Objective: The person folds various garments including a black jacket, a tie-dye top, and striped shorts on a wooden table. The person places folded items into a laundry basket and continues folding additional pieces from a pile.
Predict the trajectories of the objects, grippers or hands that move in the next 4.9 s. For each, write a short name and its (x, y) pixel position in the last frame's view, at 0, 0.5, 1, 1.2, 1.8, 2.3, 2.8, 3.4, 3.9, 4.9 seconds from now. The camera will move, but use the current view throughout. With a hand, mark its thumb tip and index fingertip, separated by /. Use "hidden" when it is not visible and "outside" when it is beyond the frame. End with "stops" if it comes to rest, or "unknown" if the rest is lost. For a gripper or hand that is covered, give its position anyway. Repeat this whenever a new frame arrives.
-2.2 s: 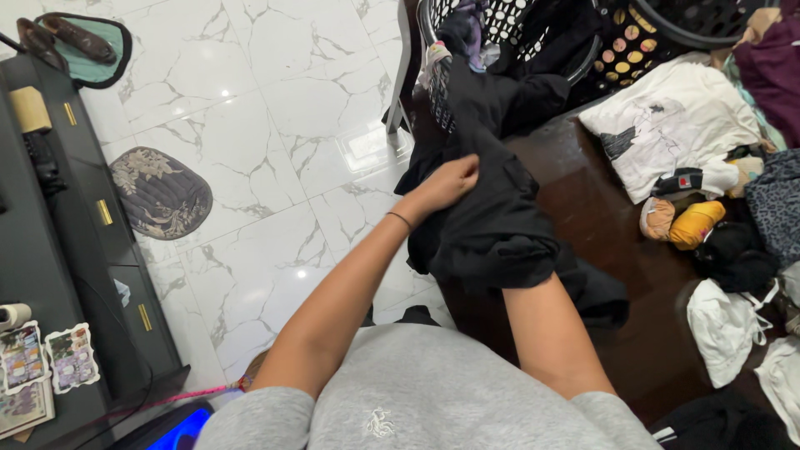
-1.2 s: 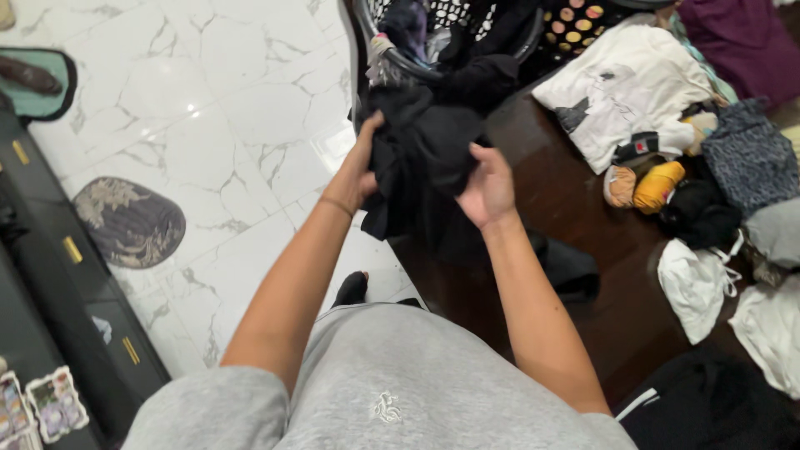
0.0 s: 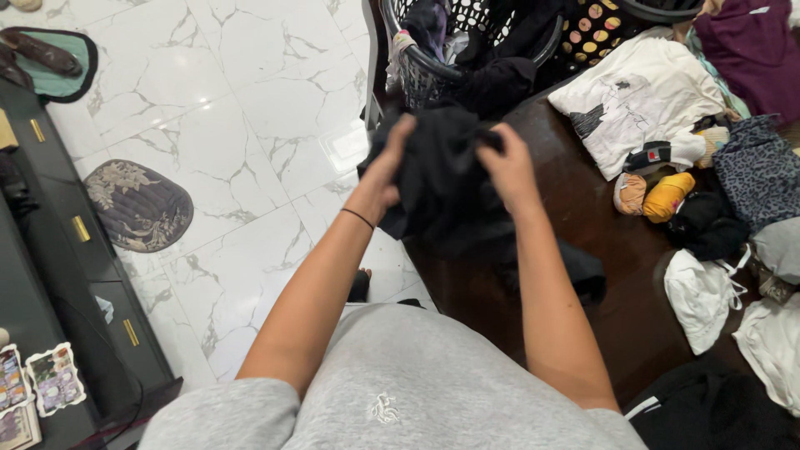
black trousers: (448, 181) (483, 196) (483, 204) (487, 185) (465, 210) (489, 197) (473, 217) (403, 230) (262, 123) (268, 123)
left hand: (421, 131)/(438, 138) (477, 138)/(449, 135) (487, 163)/(483, 160) (462, 143)/(468, 158) (471, 123)/(466, 148) (463, 185)/(453, 168) (439, 199)/(434, 192) (355, 190)/(364, 192) (195, 83)/(212, 74) (249, 108)/(240, 102)
right hand: (476, 144)/(482, 137) (535, 133)/(543, 104) (544, 139)/(542, 130) (551, 144)/(542, 132) (480, 166)/(469, 158) (556, 191)/(541, 182) (638, 238)/(651, 239) (411, 199)/(407, 182) (296, 107)/(280, 84) (329, 123)/(323, 89)

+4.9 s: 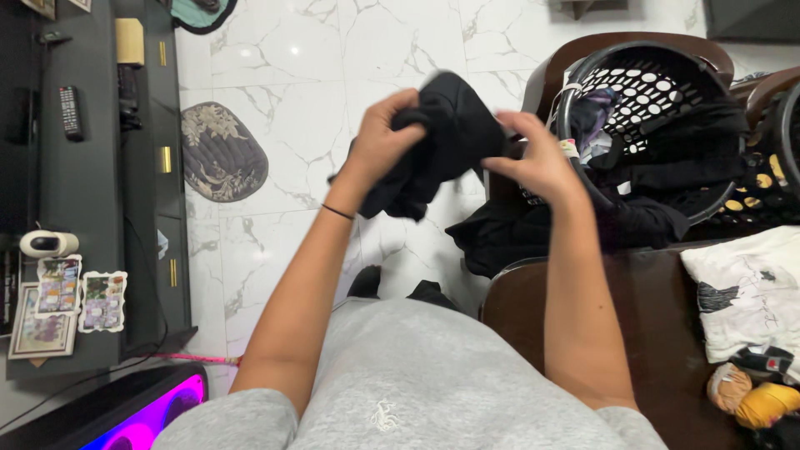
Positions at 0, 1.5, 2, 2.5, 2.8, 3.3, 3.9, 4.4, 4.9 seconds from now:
black trousers: (431, 144) (513, 232) (492, 217) (505, 236) (528, 247) (538, 240) (507, 226) (475, 169) (449, 138)
left hand: (427, 127)/(420, 118) (479, 199)/(470, 188) (488, 179)/(468, 167) (489, 189)/(481, 174) (496, 193)/(491, 192) (540, 171)/(544, 155) (510, 165)/(522, 163) (412, 133)/(421, 124) (472, 85)/(456, 84)
right hand: (487, 163)/(494, 126) (555, 256)/(566, 247) (502, 219)/(504, 201) (567, 218)/(560, 214) (608, 222)/(609, 206) (566, 217)/(576, 207) (539, 176)/(547, 158) (529, 144)/(513, 137) (450, 180)/(461, 167)

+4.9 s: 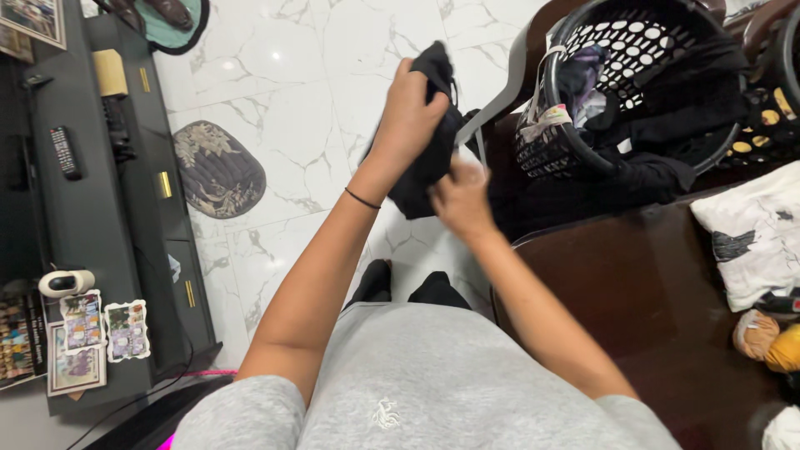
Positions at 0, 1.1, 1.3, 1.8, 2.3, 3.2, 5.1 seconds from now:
black trousers: (425, 150) (407, 136) (417, 131) (428, 133) (435, 137) (621, 256) (644, 364)
left hand: (437, 94)/(422, 95) (273, 104)/(259, 99) (283, 75)/(272, 52) (453, 86)/(462, 43) (416, 51)/outside (444, 224)/(444, 210) (550, 153)/(552, 144)
right hand: (435, 191)/(444, 177) (559, 113)/(574, 105) (586, 84)/(598, 79) (463, 83)/(460, 6) (458, 78)/(452, 36) outside outside

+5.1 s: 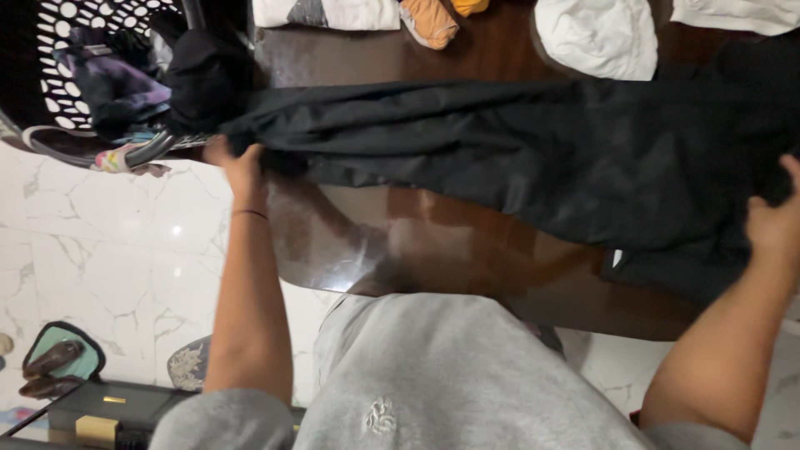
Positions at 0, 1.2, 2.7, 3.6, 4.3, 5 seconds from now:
black trousers: (525, 150) (511, 135) (413, 157) (537, 67) (460, 153) (461, 139)
left hand: (263, 148)/(258, 138) (239, 160)/(223, 141) (503, 83)/(492, 52) outside (371, 268)/(382, 250) (378, 218)/(387, 201)
right hand: (751, 195)/(780, 159) (679, 99)/(745, 32) (547, 173)/(551, 171) outside (485, 301)/(476, 262) (502, 231)/(503, 224)

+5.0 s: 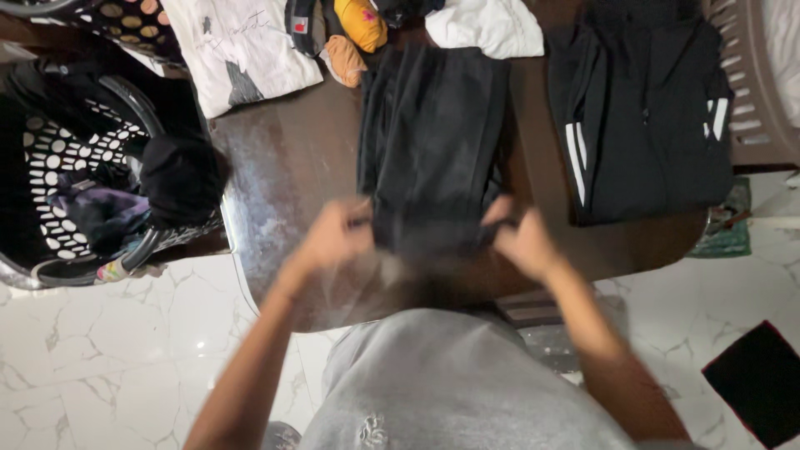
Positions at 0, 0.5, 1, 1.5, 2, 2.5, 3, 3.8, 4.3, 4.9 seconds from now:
black trousers: (435, 150) (452, 116) (451, 121) (459, 130) (485, 115) (406, 159) (391, 154) (558, 63) hidden hidden
left hand: (367, 235)/(373, 219) (396, 115)/(380, 116) (394, 74)/(382, 71) (391, 57)/(382, 60) (426, 134)/(416, 120) (340, 141)/(328, 135) (337, 163)/(305, 154) (484, 65)/(474, 4) unknown
right hand: (490, 231)/(490, 225) (513, 122)/(527, 115) (507, 92)/(529, 83) (522, 78)/(532, 84) (507, 109)/(517, 82) (441, 163)/(439, 141) (438, 158)/(467, 123) (602, 62)/(634, 8) unknown

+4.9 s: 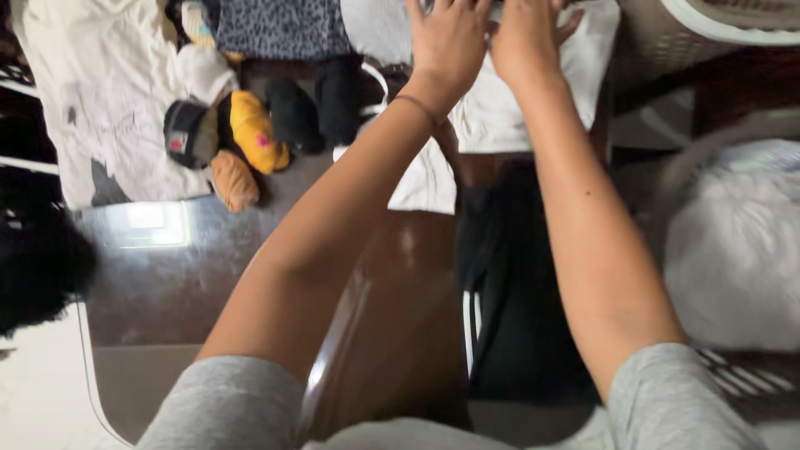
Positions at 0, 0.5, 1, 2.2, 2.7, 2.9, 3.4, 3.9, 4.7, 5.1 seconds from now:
purple and blue tie-dye top: outside outside outside outside (72, 243) (154, 259) (126, 274) stops
left hand: (476, 30)/(480, 1) (320, 154)/(308, 100) (157, 366)/(124, 342) (51, 342)/(2, 334) outside outside (139, 346)/(126, 305) (412, 422)/(401, 361) (457, 420)/(478, 387) (414, 354)/(403, 302)
right hand: (496, 33)/outside (338, 143)/(296, 77) (168, 344)/(120, 332) outside outside (56, 437)/outside (320, 316)/(324, 281) (440, 405)/(413, 385) (518, 369)/(516, 360) (577, 372)/(584, 340)

